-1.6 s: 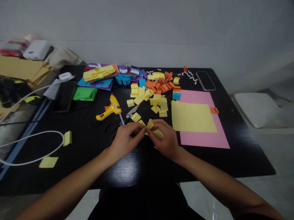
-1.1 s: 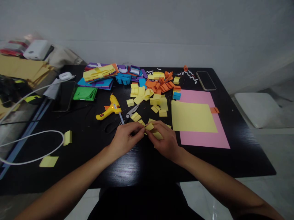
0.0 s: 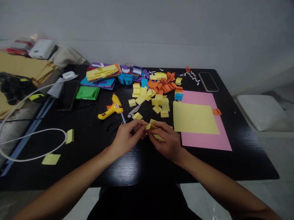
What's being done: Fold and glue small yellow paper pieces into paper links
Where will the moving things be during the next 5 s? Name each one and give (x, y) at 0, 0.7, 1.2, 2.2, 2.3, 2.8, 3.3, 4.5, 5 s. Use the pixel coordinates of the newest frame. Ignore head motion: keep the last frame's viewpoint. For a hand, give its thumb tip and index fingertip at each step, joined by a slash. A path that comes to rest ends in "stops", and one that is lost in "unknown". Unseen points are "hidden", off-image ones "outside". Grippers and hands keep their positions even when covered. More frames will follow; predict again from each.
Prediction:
left hand: (145, 128)/(148, 126) (144, 127)/(146, 124) (144, 129)/(147, 125) (144, 130)/(148, 126) (145, 130)/(148, 126) (145, 132)/(149, 128) (144, 130)/(147, 126) (141, 129)/(142, 130) (147, 131)/(150, 127)
right hand: (150, 132)/(146, 132) (150, 131)/(151, 123) (147, 131)/(147, 126) (149, 129)/(147, 126) (148, 128)/(147, 126) (149, 129)/(149, 125) (147, 130)/(149, 124) (147, 133)/(150, 126) (152, 130)/(152, 128)

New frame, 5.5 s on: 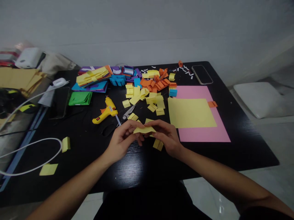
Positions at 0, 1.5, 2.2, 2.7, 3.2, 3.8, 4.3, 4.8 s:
right hand: (152, 132)/(145, 127) (144, 129)/(145, 128) stops

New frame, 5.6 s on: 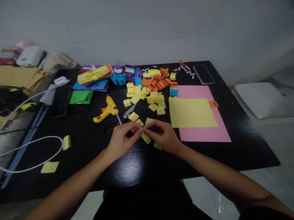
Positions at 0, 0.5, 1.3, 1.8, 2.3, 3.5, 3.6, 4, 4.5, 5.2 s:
small yellow paper strip: (146, 136) (144, 135) (143, 133) (143, 133) (143, 133) (145, 127) (145, 129) (149, 126) (146, 131) (145, 130)
left hand: (143, 129)/(143, 132) (143, 130)/(145, 128) (139, 130)/(143, 130) (143, 129)/(143, 128) (144, 129)/(144, 128) (142, 127)/(141, 126) (143, 128)/(143, 124) (145, 130)/(146, 124) (144, 129)/(144, 128) (142, 131)/(144, 132)
right hand: (143, 131)/(144, 130) (145, 130)/(146, 128) (145, 130)/(146, 127) (144, 130)/(145, 126) (145, 128)/(146, 128) (146, 128)/(148, 124) (146, 128)/(147, 126) (146, 127)/(149, 122) (145, 130)/(147, 127) (144, 130)/(145, 127)

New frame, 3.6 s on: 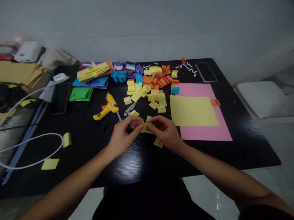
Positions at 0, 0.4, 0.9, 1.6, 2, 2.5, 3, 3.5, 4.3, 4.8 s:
left hand: (144, 126)/(143, 122) (146, 128)/(146, 122) (144, 127)/(144, 126) (142, 129)/(144, 130) (144, 127)/(144, 128) (142, 125)/(141, 126) (144, 127)/(142, 128) (141, 126)/(144, 128) stops

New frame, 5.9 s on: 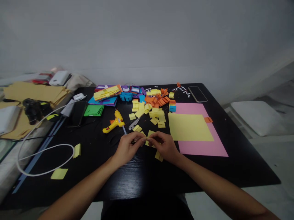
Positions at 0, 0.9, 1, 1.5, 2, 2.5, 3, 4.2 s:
small yellow paper strip: (147, 140) (146, 139) (147, 138) (146, 139) (146, 139) (146, 140) (149, 133) (155, 128)
yellow hot glue gun: (117, 122) (117, 122) (117, 122) (117, 122) (117, 122) (117, 122) (117, 121) (130, 132)
left hand: (146, 139)/(146, 141) (145, 138)/(146, 141) (145, 137)/(145, 141) (144, 137)/(145, 141) (144, 137)/(144, 141) (144, 137)/(143, 142) (113, 126)/(112, 119) (135, 134)/(132, 136)
right hand: (147, 139)/(149, 141) (146, 137)/(148, 141) (146, 137)/(148, 141) (145, 138)/(148, 141) (145, 138)/(147, 140) (144, 144)/(144, 138) (150, 132)/(150, 130) (156, 127)/(161, 128)

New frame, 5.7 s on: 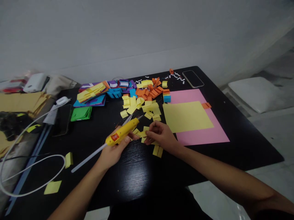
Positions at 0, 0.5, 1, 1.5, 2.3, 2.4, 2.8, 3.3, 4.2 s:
small yellow paper strip: (146, 130) (145, 129) (145, 125) stops
yellow hot glue gun: (122, 133) (120, 131) (120, 131) (124, 132) (128, 135) (129, 135) (130, 136) (130, 136) (110, 122)
left hand: (131, 135)/(133, 135) (130, 133)/(133, 133) (125, 134)/(126, 136) (128, 134)/(124, 141) (132, 137)/(130, 141) (134, 138)/(131, 142) (134, 138)/(130, 144) (135, 138)/(130, 145) (111, 128)/(107, 124)
right hand: (143, 132)/(150, 131) (143, 133)/(147, 133) (147, 128)/(147, 124) (148, 126)/(149, 121) (147, 129)/(146, 122) (146, 130)/(146, 122) (147, 129)/(146, 122) (146, 129)/(146, 122) (146, 128)/(149, 122)

